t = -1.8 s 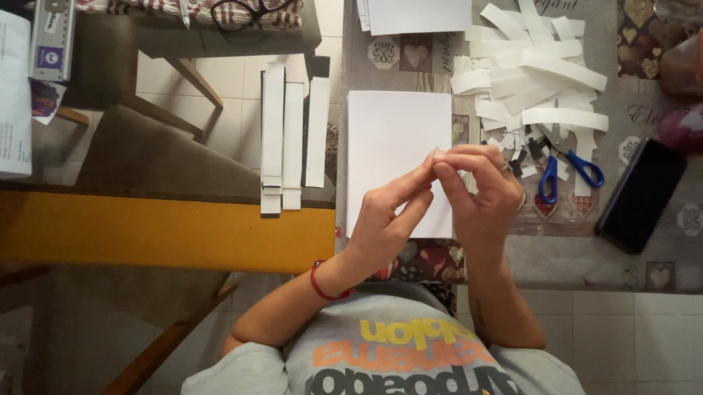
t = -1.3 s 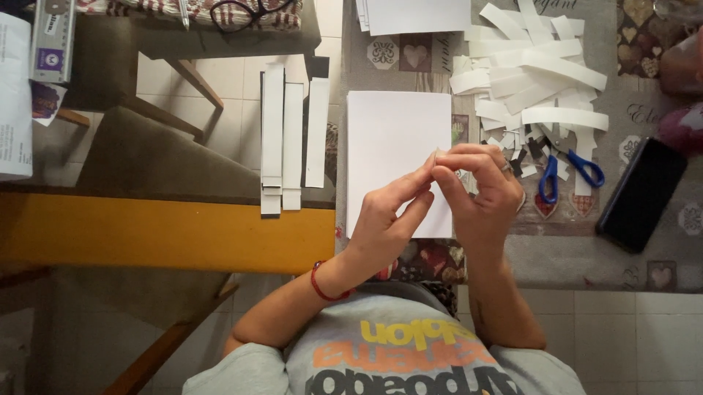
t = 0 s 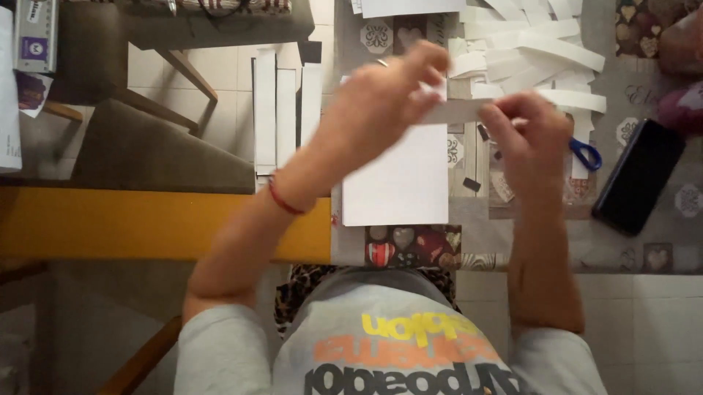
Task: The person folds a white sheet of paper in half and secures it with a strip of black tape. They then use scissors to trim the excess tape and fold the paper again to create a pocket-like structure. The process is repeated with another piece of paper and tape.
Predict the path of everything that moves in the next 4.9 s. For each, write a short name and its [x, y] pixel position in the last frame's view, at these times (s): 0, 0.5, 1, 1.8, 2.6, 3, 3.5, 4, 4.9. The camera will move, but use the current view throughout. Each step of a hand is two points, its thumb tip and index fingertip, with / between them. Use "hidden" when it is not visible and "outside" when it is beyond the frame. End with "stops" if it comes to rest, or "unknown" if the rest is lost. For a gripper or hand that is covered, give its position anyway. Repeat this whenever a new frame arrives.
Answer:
black adhesive tape strip: [448, 111] [401, 116] [398, 114] [395, 116] [401, 115] [439, 114] [409, 107] [432, 106] [572, 112]
blue-handled scissors: [578, 150] [578, 150] [578, 150] [578, 150] [578, 150] [578, 150] [578, 150] [577, 172] [580, 166]
left hand: [440, 93]/[441, 70] [353, 145]/[346, 70] [347, 146]/[351, 93] [350, 146]/[341, 103] [349, 145]/[347, 118] [433, 126]/[434, 86] [498, 123]/[489, 123] [529, 123]/[521, 122] [571, 122]/[559, 126]
right hand: [490, 105]/[488, 117] [454, 113]/[457, 128] [450, 110]/[452, 121] [446, 112]/[454, 122] [451, 115]/[453, 122] [465, 112]/[469, 117] [566, 183]/[593, 155] [572, 204]/[585, 198] [521, 190]/[529, 184]

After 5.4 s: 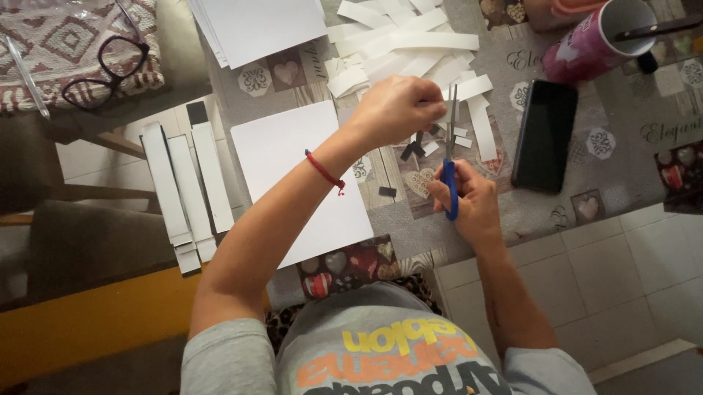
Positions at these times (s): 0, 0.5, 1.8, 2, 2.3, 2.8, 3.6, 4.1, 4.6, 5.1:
black adhesive tape strip: [447, 102] [449, 103] [259, 153] [258, 148] [263, 144] [268, 149] [272, 153] [273, 156] [279, 161] [274, 157]
blue-handled scissors: [450, 158] [463, 154] [401, 144] stops
left hand: [449, 111]/[444, 115] [451, 111]/[443, 117] [267, 177]/[258, 145] [271, 180]/[261, 145] [276, 184]/[260, 140] [288, 191]/[265, 143] stops
right hand: [424, 183]/[433, 181] [434, 175]/[447, 176] [259, 147]/[252, 139] [261, 149]/[256, 144] [271, 150]/[266, 141] [264, 156]/[264, 146] [272, 150]/[274, 146] stops

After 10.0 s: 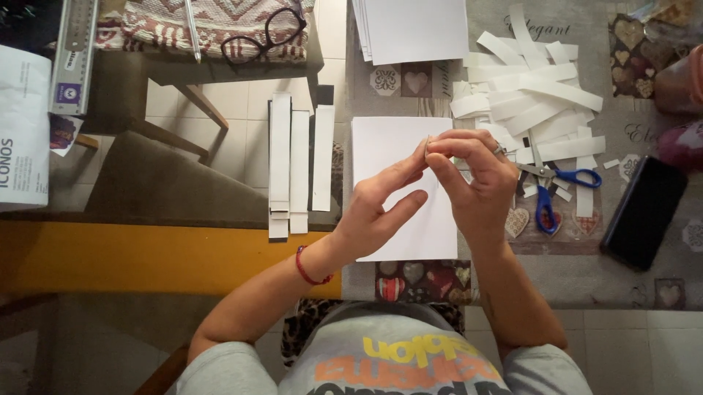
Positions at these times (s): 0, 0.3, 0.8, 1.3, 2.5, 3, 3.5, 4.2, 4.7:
black adhesive tape strip: [427, 154] [429, 157] [427, 154] [425, 152] [419, 168] [433, 156] [449, 206] [409, 273] [402, 260]
white tape backing strip: hidden hidden hidden hidden hidden [614, 113] [601, 151] stops
left hand: [428, 196]/[428, 145] [429, 197]/[429, 146] [429, 196]/[427, 144] [426, 191]/[424, 142] [415, 171]/[414, 166] [388, 163]/[393, 162] [404, 200]/[414, 199] [369, 261]/[384, 261] [372, 253]/[392, 252]
right hand: [428, 151]/[433, 145] [429, 147]/[434, 146] [428, 149]/[431, 148] [427, 153]/[429, 151] [431, 163]/[430, 168] [652, 102]/[646, 105] [500, 154]/[452, 154] [427, 248]/[397, 237] [441, 228]/[409, 210]

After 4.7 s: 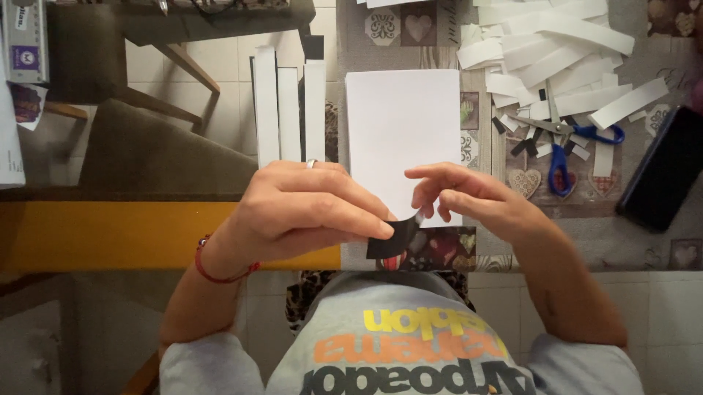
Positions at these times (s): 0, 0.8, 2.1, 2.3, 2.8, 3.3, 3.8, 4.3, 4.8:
black adhesive tape strip: [400, 235] [427, 102] [404, 110] stops
left hand: [361, 234]/[385, 230] [365, 101]/[372, 88] [356, 100]/[347, 94] [352, 99]/[349, 99] stops
right hand: [443, 197]/[409, 176] [490, 105]/[483, 92] [456, 100]/[458, 105] stops

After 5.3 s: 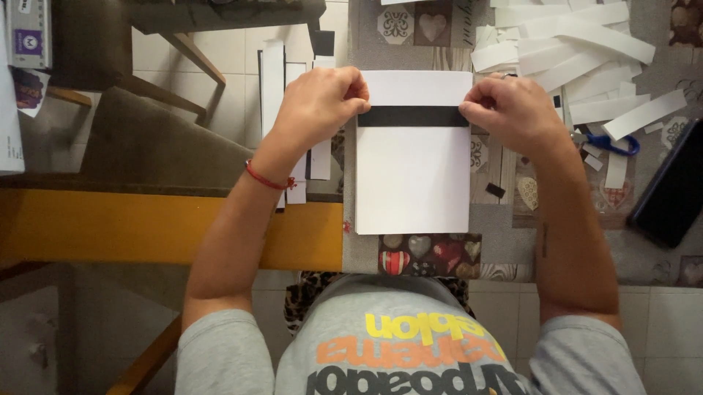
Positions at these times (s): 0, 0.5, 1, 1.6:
left hand: [361, 103]/[361, 106] [363, 102]/[358, 105] [367, 109]/[358, 107] [372, 106]/[348, 93]
right hand: [463, 108]/[467, 114] [456, 110]/[472, 111] [358, 183]/[376, 120] [407, 165]/[458, 108]

